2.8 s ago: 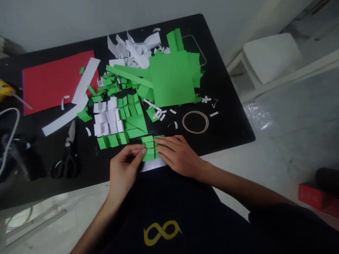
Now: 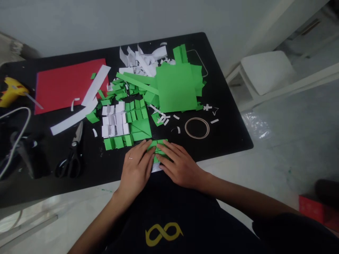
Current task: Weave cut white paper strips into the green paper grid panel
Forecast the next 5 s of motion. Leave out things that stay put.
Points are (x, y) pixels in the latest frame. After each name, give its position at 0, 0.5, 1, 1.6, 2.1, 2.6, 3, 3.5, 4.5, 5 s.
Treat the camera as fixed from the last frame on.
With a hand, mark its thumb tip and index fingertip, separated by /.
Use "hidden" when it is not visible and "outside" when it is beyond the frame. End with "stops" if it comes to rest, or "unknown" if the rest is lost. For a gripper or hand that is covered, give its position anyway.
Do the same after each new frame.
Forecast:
small green woven paper panel: (158, 150) (157, 151) (157, 151) (157, 151) (158, 154) (155, 161) (156, 156) (157, 153) (154, 155) (154, 155)
thin roll of double-sided tape: (197, 128) (197, 128) (197, 128) (197, 128) (197, 128) (197, 128) (197, 128) (197, 128) (196, 129) (192, 122)
left hand: (151, 157)/(157, 148) (153, 160)/(157, 144) (163, 165)/(159, 144) (160, 172)/(157, 145) (161, 168)/(158, 146) (147, 158)/(148, 150) (154, 163)/(155, 148) (165, 168)/(155, 144) (72, 156)/(71, 159) (73, 160)/(68, 162)
right hand: (160, 166)/(155, 156) (165, 159)/(156, 153) (165, 160)/(154, 146) (158, 170)/(156, 146) (158, 174)/(156, 150) (161, 153)/(159, 148) (166, 159)/(155, 148) (165, 164)/(158, 146) (195, 136)/(187, 118) (188, 130)/(185, 107)

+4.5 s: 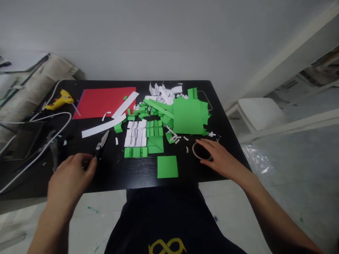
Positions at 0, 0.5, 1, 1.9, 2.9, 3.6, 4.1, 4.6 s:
black-handled scissors: (99, 148) (99, 149) (96, 143) (146, 154) (151, 164) (148, 159) (151, 162) (153, 163)
thin roll of double-sided tape: (202, 151) (201, 144) (192, 148) (184, 158) (181, 163) stops
left hand: (97, 157)/(93, 160) (94, 161)/(87, 163) (95, 162)/(89, 157) (146, 167)/(132, 167) (146, 174)/(136, 173) (143, 167)/(136, 164) (139, 173)/(134, 173) (135, 174)/(134, 175)
right hand: (201, 157)/(196, 140) (198, 150)/(196, 131) (191, 149)/(188, 133) (180, 166)/(177, 143) (178, 174)/(174, 146) (179, 169)/(172, 150) (178, 165)/(172, 146) (179, 164)/(171, 146)

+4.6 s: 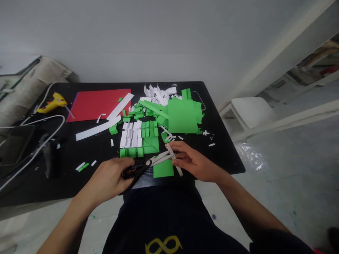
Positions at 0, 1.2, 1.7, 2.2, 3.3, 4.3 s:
small green woven paper panel: (163, 167) (163, 167) (163, 167) (163, 167) (163, 167) (164, 178)
black-handled scissors: (148, 163) (148, 165) (93, 152) hidden (94, 154) (94, 154)
thin roll of double-sided tape: (176, 161) (178, 168) (193, 154) stops
short white piece of tape: hidden hidden (183, 149) (179, 143) (164, 158) (147, 156)
left hand: (131, 174)/(130, 175) (129, 173)/(127, 177) (98, 165)/(83, 177) unknown
right hand: (173, 162)/(165, 145) (173, 165)/(165, 154) (188, 161)/(183, 147) (184, 158)/(175, 142) (165, 193)/(161, 157) (169, 183)/(161, 178)

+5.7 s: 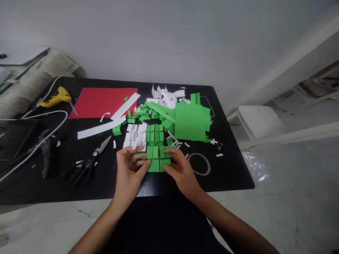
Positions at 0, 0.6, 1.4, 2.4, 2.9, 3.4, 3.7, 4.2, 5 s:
small green woven paper panel: (158, 159) (159, 167) (161, 171) (165, 166) (167, 168) (164, 171) (164, 171) (164, 171) (168, 180)
short white piece of tape: (139, 149) (137, 150) (140, 153) (149, 157) (165, 167) (164, 162) (164, 162) (163, 162) (169, 169)
left hand: (151, 161)/(134, 152) (151, 167)/(134, 155) (151, 175)/(138, 159) (159, 168)/(145, 164) (152, 166)/(154, 170) (155, 163)/(156, 165) (155, 162)/(156, 164) (157, 162)/(157, 165) (164, 168)/(163, 170)
right hand: (162, 165)/(165, 153) (169, 175)/(158, 165) (164, 170)/(161, 166) (167, 159)/(166, 158) (164, 162)/(166, 160) (161, 165)/(160, 162) (161, 165)/(160, 164) (162, 162)/(161, 163) (168, 169)/(166, 171)

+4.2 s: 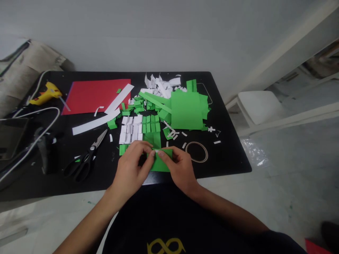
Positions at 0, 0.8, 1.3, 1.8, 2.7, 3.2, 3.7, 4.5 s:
small green woven paper panel: (160, 160) (165, 168) (163, 165) (158, 150) (152, 144) (160, 157) (160, 167) (160, 169)
thin roll of double-sided tape: (197, 152) (197, 152) (197, 152) (197, 152) (197, 152) (197, 152) (196, 153) (185, 158)
short white piece of tape: (157, 151) (165, 158) (168, 155) hidden hidden hidden (168, 163) (168, 165)
left hand: (152, 153)/(153, 155) (161, 158)/(160, 160) (161, 159)/(158, 149) (152, 163)/(163, 160) (145, 159)/(149, 154) (148, 164)/(153, 160) (150, 160)/(153, 155) (85, 165)/(78, 164)
right hand: (157, 152)/(157, 153) (165, 158)/(163, 161) (169, 159)/(170, 155) (171, 141)/(165, 144) (157, 141)/(159, 133) (161, 145)/(163, 152) (193, 165)/(185, 144) (183, 160)/(181, 141)

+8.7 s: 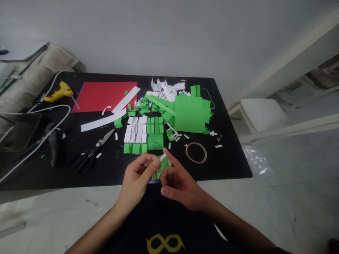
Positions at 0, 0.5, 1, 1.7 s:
short white piece of tape: (163, 157) (153, 160) (160, 160) (160, 157)
left hand: (159, 160)/(159, 165) (150, 161)/(147, 167) (156, 159)/(155, 163) (157, 157)/(156, 161)
right hand: (160, 195)/(162, 150) (170, 176)/(165, 155) (163, 180)/(157, 168) (163, 179)/(159, 168)

